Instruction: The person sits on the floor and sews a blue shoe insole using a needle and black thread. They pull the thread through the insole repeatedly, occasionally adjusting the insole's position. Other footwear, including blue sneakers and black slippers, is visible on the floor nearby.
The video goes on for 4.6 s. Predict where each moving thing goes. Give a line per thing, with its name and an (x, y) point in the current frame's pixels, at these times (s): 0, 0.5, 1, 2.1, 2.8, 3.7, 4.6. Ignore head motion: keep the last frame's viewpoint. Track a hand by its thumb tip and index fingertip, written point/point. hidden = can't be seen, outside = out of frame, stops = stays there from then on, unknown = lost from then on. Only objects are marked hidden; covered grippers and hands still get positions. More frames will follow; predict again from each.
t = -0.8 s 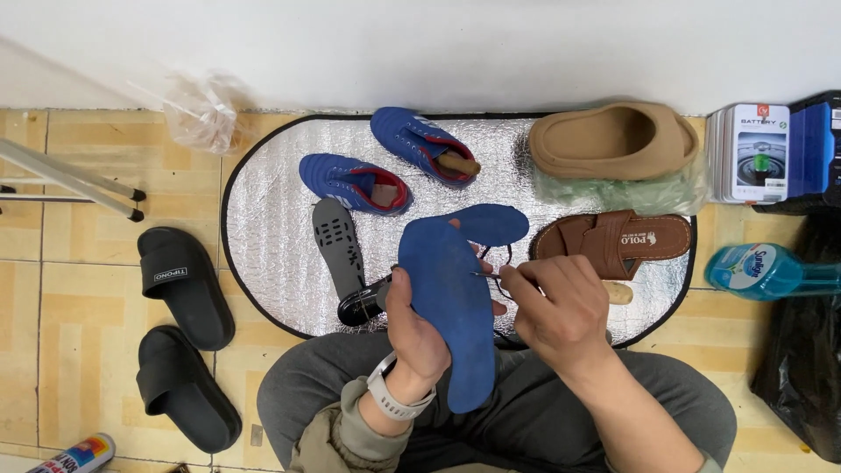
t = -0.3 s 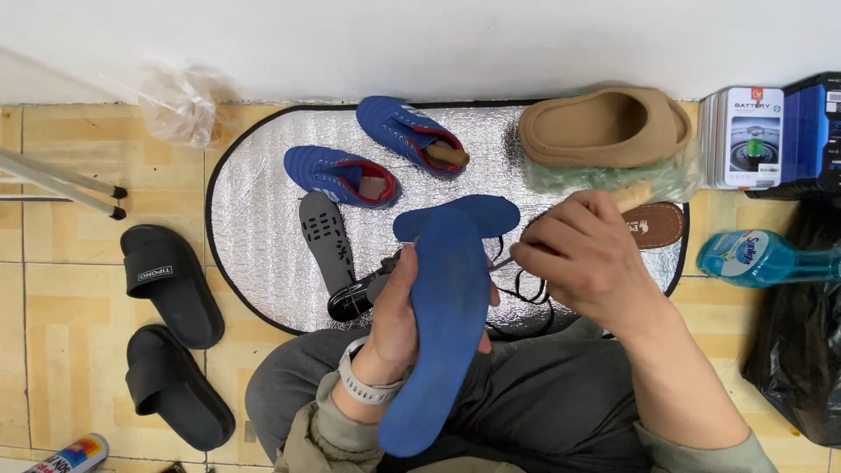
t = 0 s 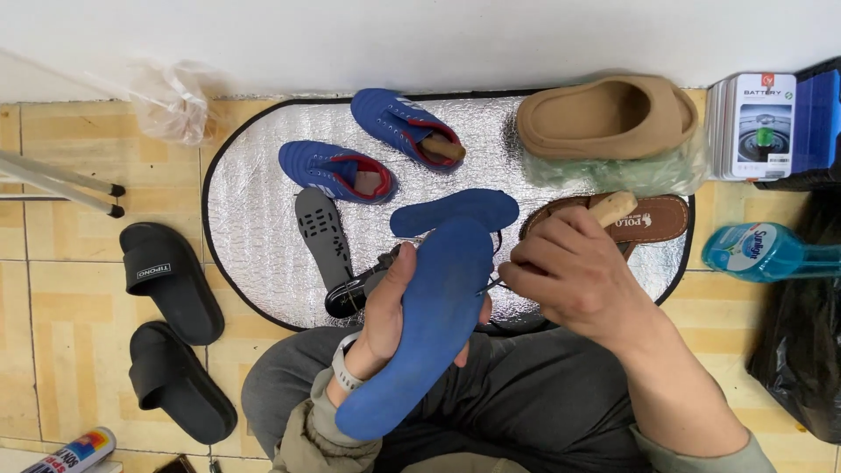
blue shoe insole: (428, 328) (421, 331) (425, 326) (424, 321) (424, 316) (455, 353) (435, 406)
wooden-handled awl: (565, 239) (553, 245) (558, 242) (547, 253) (556, 230) (566, 359) (508, 408)
left hand: (399, 233)/(484, 263) (409, 234)/(479, 277) (413, 226)/(480, 273) (415, 216)/(479, 250) (411, 225)/(471, 262) (366, 308)/(461, 281) (344, 395)/(427, 321)
right hand: (522, 249)/(510, 278) (505, 265)/(499, 286) (505, 273)/(504, 288) (499, 269)/(496, 287) (511, 245)/(502, 264) (565, 359)/(551, 323) (512, 419)/(529, 407)

